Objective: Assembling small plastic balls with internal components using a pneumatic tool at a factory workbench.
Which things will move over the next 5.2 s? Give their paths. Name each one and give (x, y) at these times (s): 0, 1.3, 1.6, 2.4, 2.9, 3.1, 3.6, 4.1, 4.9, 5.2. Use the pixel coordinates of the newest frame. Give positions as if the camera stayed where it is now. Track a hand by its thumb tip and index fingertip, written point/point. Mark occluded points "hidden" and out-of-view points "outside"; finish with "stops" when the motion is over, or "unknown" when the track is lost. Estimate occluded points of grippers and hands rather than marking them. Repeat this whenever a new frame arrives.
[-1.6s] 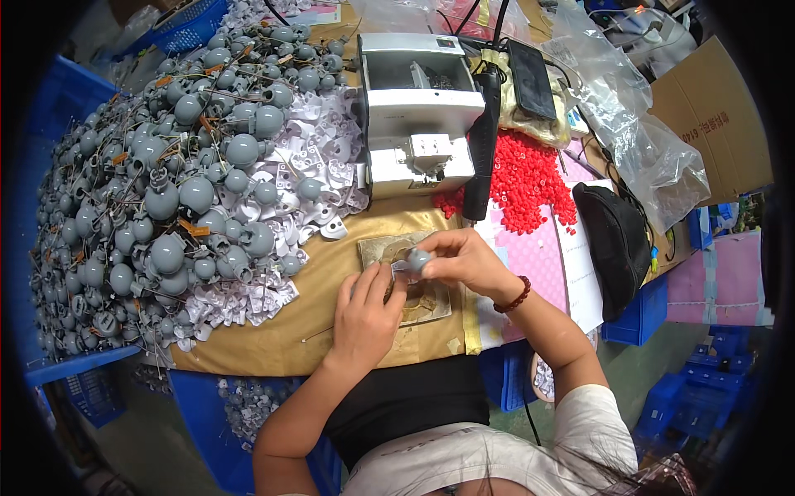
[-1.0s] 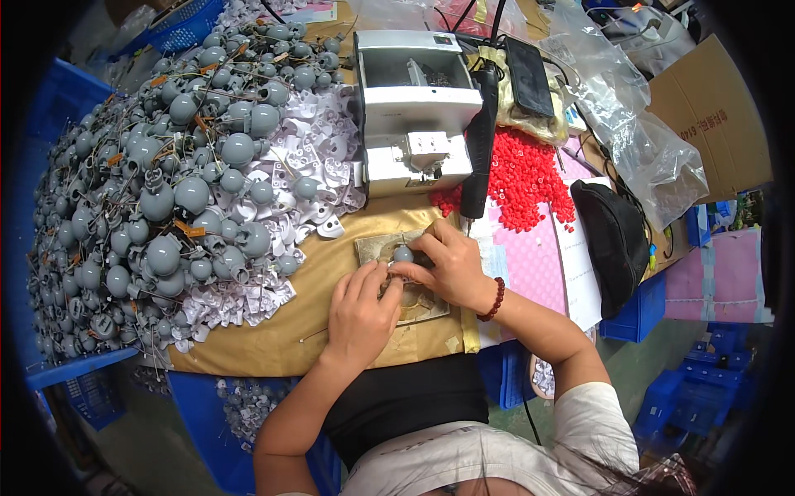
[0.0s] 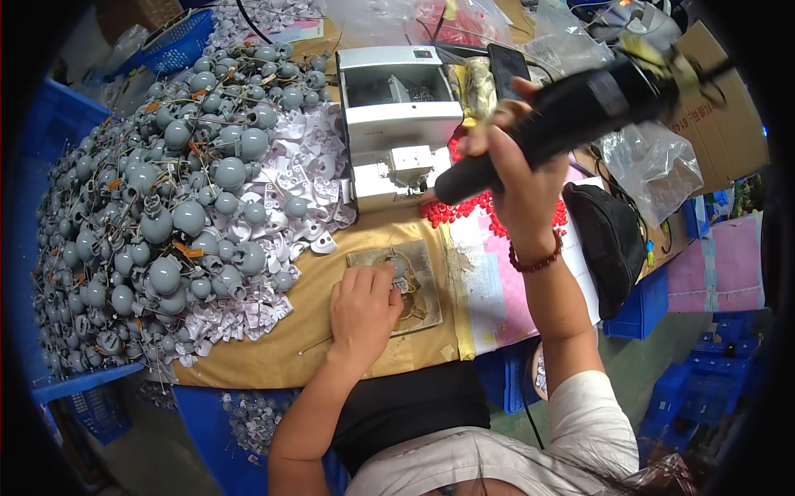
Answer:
black powered screwdriver: (559, 122) (487, 209) (483, 247) (485, 224) (466, 151) stops
gray plastic ball with wires: (396, 267) hidden hidden hidden (399, 272) (400, 277) (398, 275) (355, 358) hidden hidden
left hand: (392, 294)/(391, 270) (392, 293)/(392, 267) (391, 293)/(390, 267) (392, 292)/(387, 271) (394, 295)/(390, 269) (394, 295)/(391, 273) (394, 295)/(391, 274) (337, 377)/(345, 360) (334, 257)/(334, 244) (341, 321)/(343, 308)
right hand: (476, 131)/(506, 86) (395, 265)/(403, 194) (391, 286)/(392, 234) (404, 264)/(412, 220) (445, 220)/(448, 197) (399, 258)/(397, 252) (394, 217)/(388, 228) (449, 234)/(440, 227) (493, 220)/(491, 214) (494, 226)/(495, 219)

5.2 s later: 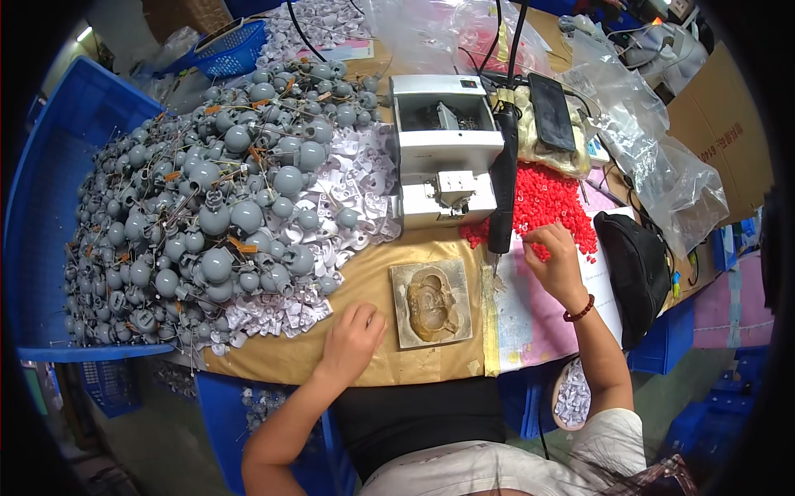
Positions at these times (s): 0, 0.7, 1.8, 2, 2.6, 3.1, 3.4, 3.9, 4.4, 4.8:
gray plastic ball with wires: hidden hidden outside (310, 23) (405, 342) (412, 355) (417, 341) (409, 333) (462, 278) (436, 283)
small white plastic housing: hidden (438, 304) (424, 297) stops
left hand: (376, 328)/(379, 316) (426, 310)/(433, 290) (297, 2)/outside (328, 27)/outside (406, 363)/(406, 317) (421, 364)/(418, 347) (425, 352)/(426, 335) (419, 340)/(419, 319) (420, 329)/(430, 299) (419, 326)/(427, 302)
right hand: (527, 250)/(528, 244) (450, 309)/(450, 300) (434, 314)/(430, 301) (430, 311)/(428, 301) (461, 341)/(429, 322) (450, 324)/(438, 311) (445, 312)/(431, 298) (449, 321)/(440, 307) (459, 296)/(451, 271) (437, 296)/(435, 274)

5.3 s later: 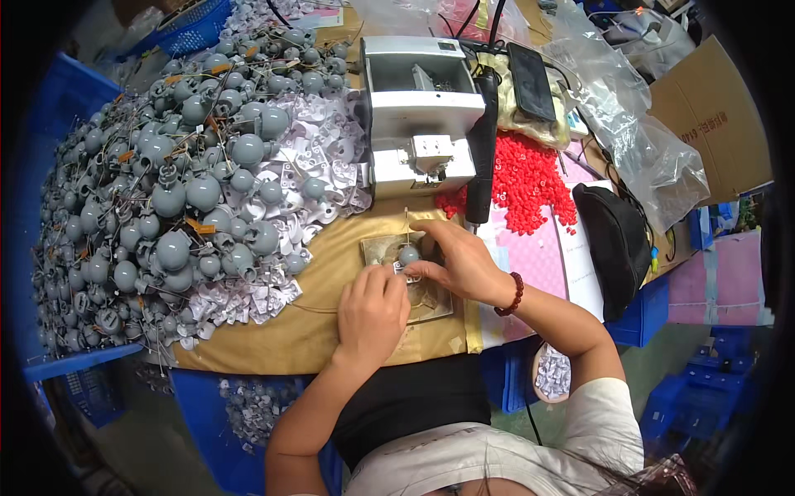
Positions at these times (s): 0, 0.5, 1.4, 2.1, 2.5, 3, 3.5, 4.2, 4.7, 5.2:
black powered screwdriver: (483, 146) (482, 144) (458, 60) (489, 181) (489, 237) (487, 217) (482, 140) stops
gray plastic ball with wires: (407, 255) (411, 255) (408, 257) hidden hidden hidden (411, 260) (415, 289) hidden hidden
left hand: (398, 295)/(400, 274) (405, 281)/(404, 257) (403, 282)/(403, 257) (402, 281)/(398, 260) (404, 283)/(400, 260) (404, 283)/(399, 260) (406, 283)/(400, 258) (401, 308)/(396, 288) (256, 358)/(258, 337) (284, 320)/(285, 301)
right hand: (410, 271)/(414, 231) (474, 160)/(488, 136) (411, 101)/(428, 66) (403, 242)/(418, 168) (402, 275)/(413, 221) (409, 263)/(422, 209) (480, 180)/(489, 153) (405, 241)/(390, 223) (450, 260)/(437, 248) (520, 242)/(520, 234)

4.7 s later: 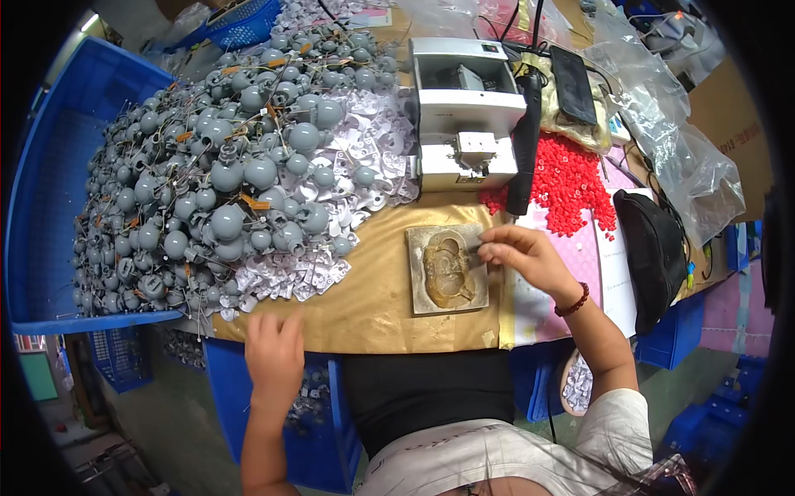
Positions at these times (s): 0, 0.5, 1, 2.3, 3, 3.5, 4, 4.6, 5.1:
gray plastic ball with wires: hidden hidden hidden hidden (275, 189) (343, 211) (360, 273) (328, 344) (347, 367)
gray plastic ball with tangled wires: hidden hidden hidden hidden (293, 211) (355, 233) (342, 234) (362, 288) (363, 254)
small white plastic housing: hidden (310, 286) (453, 272) (448, 263) (451, 262) (451, 262) (451, 262) (451, 262) hidden
left hand: (296, 333)/(301, 312) (328, 298)/(331, 280) (441, 285)/(447, 266) (263, 213)/(272, 203) (250, 175)/(266, 161) (312, 186)/(336, 177) (322, 249)/(335, 238) (326, 298)/(342, 293) (370, 356)/(390, 357)
right hand: (492, 253)/(481, 242) (561, 243)/(561, 236) (553, 233)/(548, 225) (464, 278)/(457, 258) (486, 247)/(477, 231) (487, 235)/(478, 221) (465, 231)/(454, 218) (419, 267)/(406, 256) (409, 312)/(383, 279)

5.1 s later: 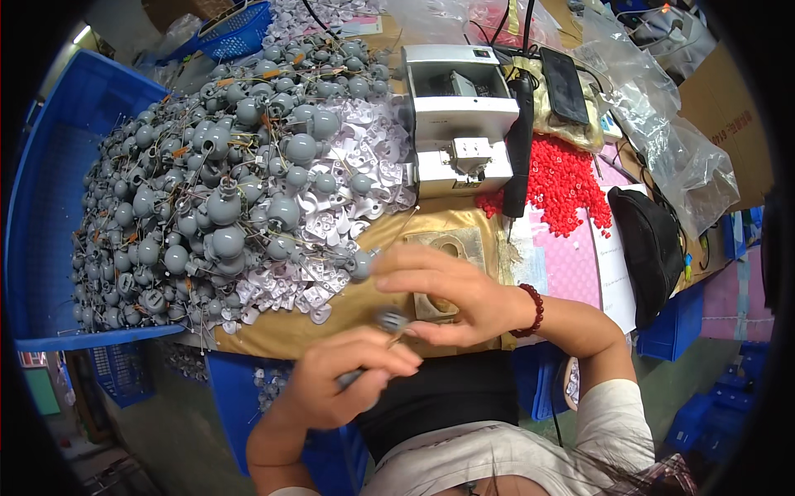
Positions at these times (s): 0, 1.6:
gray plastic ball with wires: (350, 377) (480, 240)
left hand: (373, 365)/(392, 365) (434, 301)/(446, 269)
right hand: (408, 320)/(382, 289) (479, 257)/(469, 232)

